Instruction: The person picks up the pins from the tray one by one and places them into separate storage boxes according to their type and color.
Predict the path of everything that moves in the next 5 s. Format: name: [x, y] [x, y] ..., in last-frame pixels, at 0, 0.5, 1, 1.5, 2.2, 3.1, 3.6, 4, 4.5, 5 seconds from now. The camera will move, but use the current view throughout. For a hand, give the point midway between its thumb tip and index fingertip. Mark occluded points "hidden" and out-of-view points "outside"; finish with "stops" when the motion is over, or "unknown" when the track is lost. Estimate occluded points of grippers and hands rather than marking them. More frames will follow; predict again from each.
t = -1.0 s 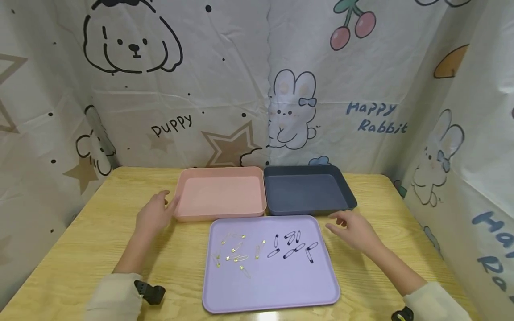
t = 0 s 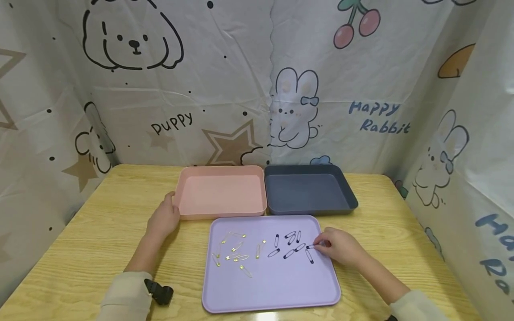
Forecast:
black safety pin: [312, 246] [310, 241] [298, 223] [280, 207] [252, 190] [231, 188] [231, 190] [232, 201] stops
right hand: [313, 244] [312, 240] [301, 224] [284, 209] [257, 191] [236, 189] [236, 192] [235, 190] [241, 190] [246, 189]

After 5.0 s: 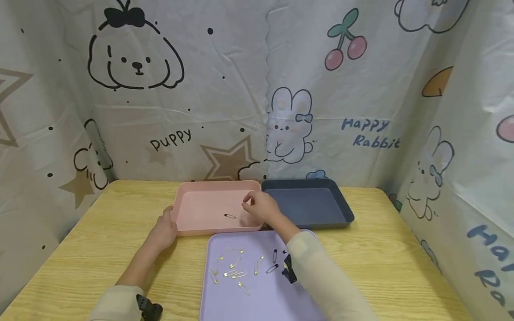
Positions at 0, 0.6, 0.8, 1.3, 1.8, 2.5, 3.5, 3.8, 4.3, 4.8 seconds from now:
black safety pin: [308, 271] [308, 271] [308, 271] [308, 271] [308, 271] [308, 271] [308, 270] [306, 271] [306, 270] [297, 260]
right hand: [244, 202] [252, 207] [256, 209] [267, 221] [282, 232] [301, 246] [309, 271] [310, 269] [312, 268] [302, 256]

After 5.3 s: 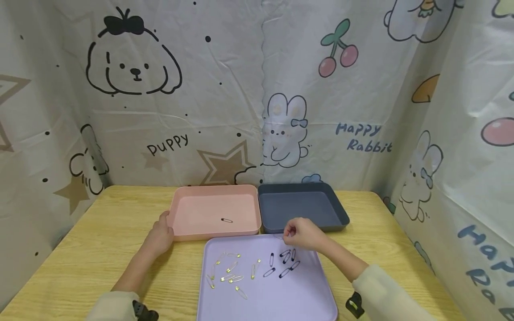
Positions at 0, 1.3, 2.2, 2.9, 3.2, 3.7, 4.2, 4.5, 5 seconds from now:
black safety pin: [279, 237] [251, 212] [235, 207] [231, 211] [230, 212] [233, 211] stops
right hand: [285, 237] [257, 213] [241, 210] [236, 212] [236, 213] [234, 210] [236, 207] [238, 209] [251, 215]

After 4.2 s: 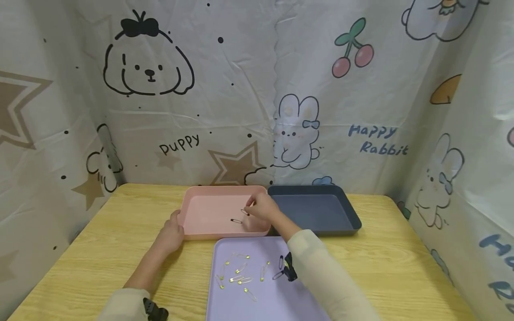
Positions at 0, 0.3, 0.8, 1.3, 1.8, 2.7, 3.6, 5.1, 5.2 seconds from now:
black safety pin: [304, 269] [304, 269] [304, 269] [304, 269] [304, 269] [303, 267] [299, 265] [281, 232] [279, 230]
right hand: [246, 208] [248, 210] [261, 216] [278, 227] [296, 244] [308, 263] [303, 264] [287, 233] [284, 230]

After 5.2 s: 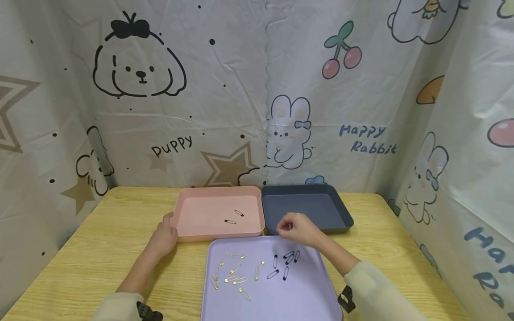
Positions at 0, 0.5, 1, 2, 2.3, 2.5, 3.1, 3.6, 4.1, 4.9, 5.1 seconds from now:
black safety pin: [272, 229] [258, 221] [239, 214] [216, 219] [213, 221] [213, 222] [216, 224] stops
right hand: [278, 230] [263, 221] [244, 215] [222, 220] [220, 223] [218, 223] [221, 224] [223, 217] [228, 215] [246, 221] [253, 224]

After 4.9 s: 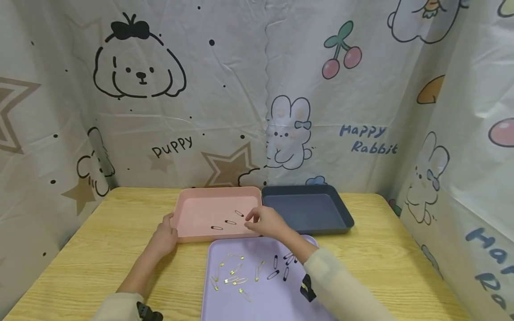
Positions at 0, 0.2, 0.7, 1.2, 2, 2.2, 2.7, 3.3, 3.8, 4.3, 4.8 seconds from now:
black safety pin: [296, 258] [296, 258] [296, 258] [296, 258] [297, 258] [296, 257] [295, 243] [279, 221] [260, 209] [245, 206] [234, 208]
right hand: [246, 221] [253, 225] [271, 235] [291, 246] [299, 252] [300, 252] [300, 242] [284, 222] [265, 211] [251, 207] [241, 210]

